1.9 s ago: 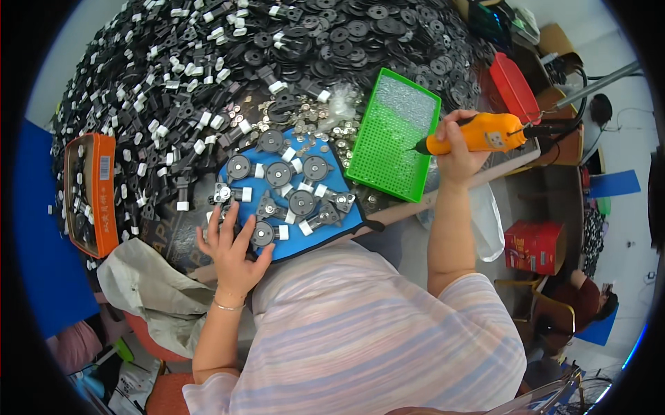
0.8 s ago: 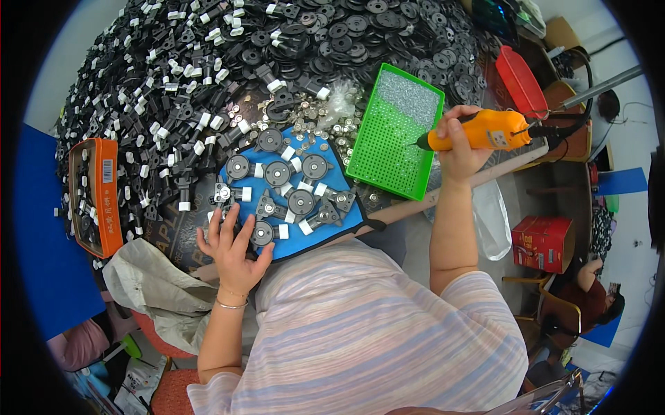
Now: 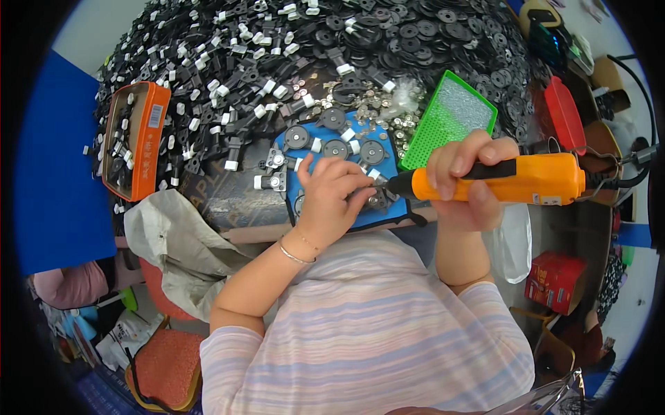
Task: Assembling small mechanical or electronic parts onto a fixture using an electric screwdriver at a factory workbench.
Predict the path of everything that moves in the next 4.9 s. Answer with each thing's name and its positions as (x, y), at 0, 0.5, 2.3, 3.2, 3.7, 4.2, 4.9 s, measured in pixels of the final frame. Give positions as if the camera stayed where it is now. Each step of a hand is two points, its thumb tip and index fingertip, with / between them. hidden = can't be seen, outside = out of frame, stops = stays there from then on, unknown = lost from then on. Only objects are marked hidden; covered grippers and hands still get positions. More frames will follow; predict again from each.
orange electric screwdriver: (494, 181) (459, 188) (506, 164) (466, 155) (444, 164) (433, 163) (341, 142)
black plastic disc: hidden hidden hidden (273, 153) (247, 187) (275, 196) (282, 189)
left hand: (369, 193)/(369, 185) (349, 194)/(345, 192) (342, 104)/(333, 90) (282, 169)/(266, 140) (241, 185)/(241, 161) (275, 210)/(273, 173) (288, 201)/(278, 176)
right hand: (479, 193)/(492, 152) (441, 202)/(449, 160) (492, 161)/(503, 137) (442, 158)/(457, 129) (418, 171)/(436, 134) (413, 171)/(418, 131) (286, 169)/(290, 134)

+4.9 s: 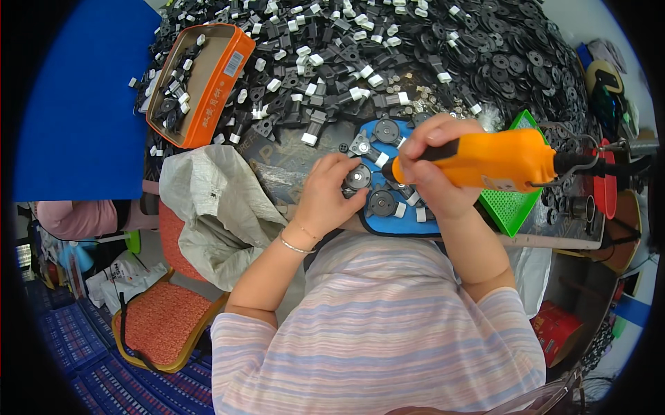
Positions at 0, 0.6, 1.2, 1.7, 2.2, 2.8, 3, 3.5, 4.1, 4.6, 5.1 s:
orange electric screwdriver: (476, 161) (450, 144) (408, 136) (520, 130) (578, 190) (575, 192) (574, 190) (582, 222) (579, 230) (576, 232) (573, 234)
left hand: (362, 191)/(358, 163) (360, 191)/(358, 163) (361, 193)/(357, 169) (361, 191)/(358, 162) (389, 186)/(393, 159) (390, 185)/(394, 162) (397, 181)/(402, 159) (479, 106)/(478, 99) (456, 186)/(462, 179) (456, 206)/(473, 191) (448, 217)/(464, 194)
right hand: (410, 166)/(431, 135) (382, 157)/(396, 128) (352, 160)/(357, 137) (489, 150)/(498, 108) (562, 171)/(576, 167) (558, 171)/(572, 170) (557, 170)/(571, 169) (570, 202)/(585, 201) (570, 219)/(583, 208) (562, 220)/(577, 209) (552, 220)/(570, 208)

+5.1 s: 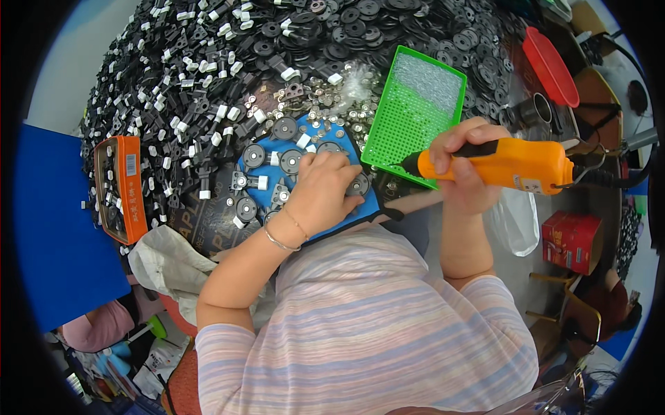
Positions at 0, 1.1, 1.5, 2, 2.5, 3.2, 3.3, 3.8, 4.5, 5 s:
orange electric screwdriver: (494, 165) (472, 170) (459, 171) (467, 176) (453, 175) (419, 165) (449, 152) (492, 119) (487, 132) (512, 150)
left hand: (356, 202)/(361, 172) (359, 200)/(368, 172) (360, 197)/(368, 174) (358, 197)/(363, 172) (361, 201)/(365, 178) (363, 196)/(363, 185) (362, 198)/(363, 184) (363, 195)/(365, 171) (337, 196)/(333, 169) (334, 115)/(334, 100)
right hand: (449, 163)/(472, 134) (415, 180)/(433, 144) (399, 183)/(415, 149) (405, 186)/(423, 149) (392, 185)/(409, 154) (365, 196)/(367, 166) (393, 190)/(398, 154) (451, 112)/(468, 95) (447, 127)/(463, 109) (480, 141)/(501, 122)

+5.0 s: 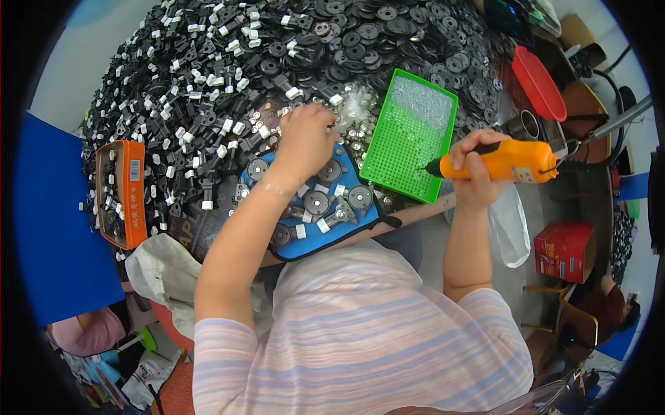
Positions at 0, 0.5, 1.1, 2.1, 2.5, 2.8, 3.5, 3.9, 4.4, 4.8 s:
orange electric screwdriver: (498, 163) (497, 180) (477, 182) (468, 191) (467, 192) (469, 192) (452, 195) (441, 197) (394, 197) (399, 182)
left hand: (333, 135)/(333, 120) (379, 92)/(374, 83) (344, 230)/(346, 194) (357, 217)/(348, 192) (334, 221)/(355, 191) (349, 230)/(348, 202) (347, 230)/(339, 205) stops
right hand: (468, 156)/(487, 137) (465, 175)/(485, 157) (444, 186)/(460, 157) (427, 194)/(444, 166) stops

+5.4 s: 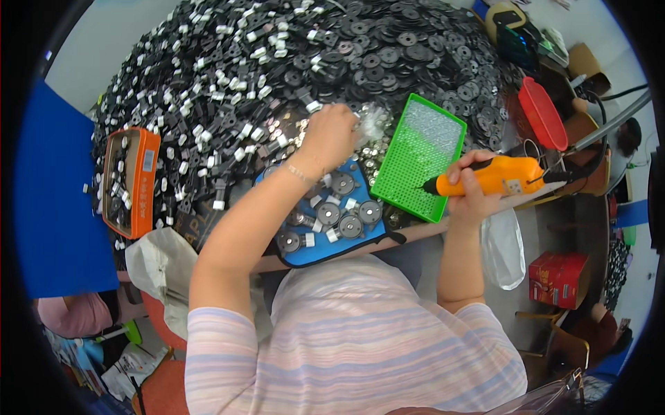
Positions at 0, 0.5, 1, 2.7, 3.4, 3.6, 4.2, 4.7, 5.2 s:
orange electric screwdriver: (489, 177) (502, 186) (493, 177) (375, 191) (322, 188) (317, 182) (473, 155) (492, 172) (496, 176)
black plastic disc: hidden hidden (329, 140) (297, 217) (293, 220) (291, 220) (295, 215) stops
left hand: (354, 135)/(355, 125) (362, 90)/(361, 88) (311, 160)/(309, 150) (311, 230)/(298, 206) (310, 223)/(298, 209) (310, 223)/(297, 207) (310, 241)/(285, 202) (365, 238)/(366, 208) (354, 223)/(359, 198)
right hand: (462, 171)/(481, 155) (473, 176)/(490, 165) (458, 169)/(476, 156) (319, 207)/(331, 174) (273, 211)/(276, 187) (275, 216)/(271, 191) (467, 172)/(465, 117) (471, 182)/(482, 148) (465, 171)/(479, 156)

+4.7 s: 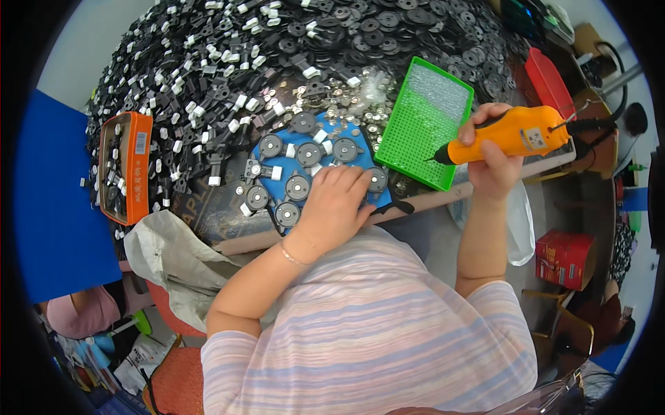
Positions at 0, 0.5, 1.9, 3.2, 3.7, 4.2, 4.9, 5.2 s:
orange electric screwdriver: (507, 136) (510, 142) (451, 169) (503, 150) (515, 159) (479, 192) (521, 155) (511, 140)
left hand: (370, 209)/(371, 176) (358, 194)/(362, 167) (367, 193)/(365, 187) stops
right hand: (485, 146)/(495, 110) (477, 136)/(491, 120) (390, 182)/(404, 160) (466, 149)/(477, 135) (475, 157)/(491, 142) (415, 205)/(428, 180) (480, 153)/(491, 133) (476, 132)/(488, 121)

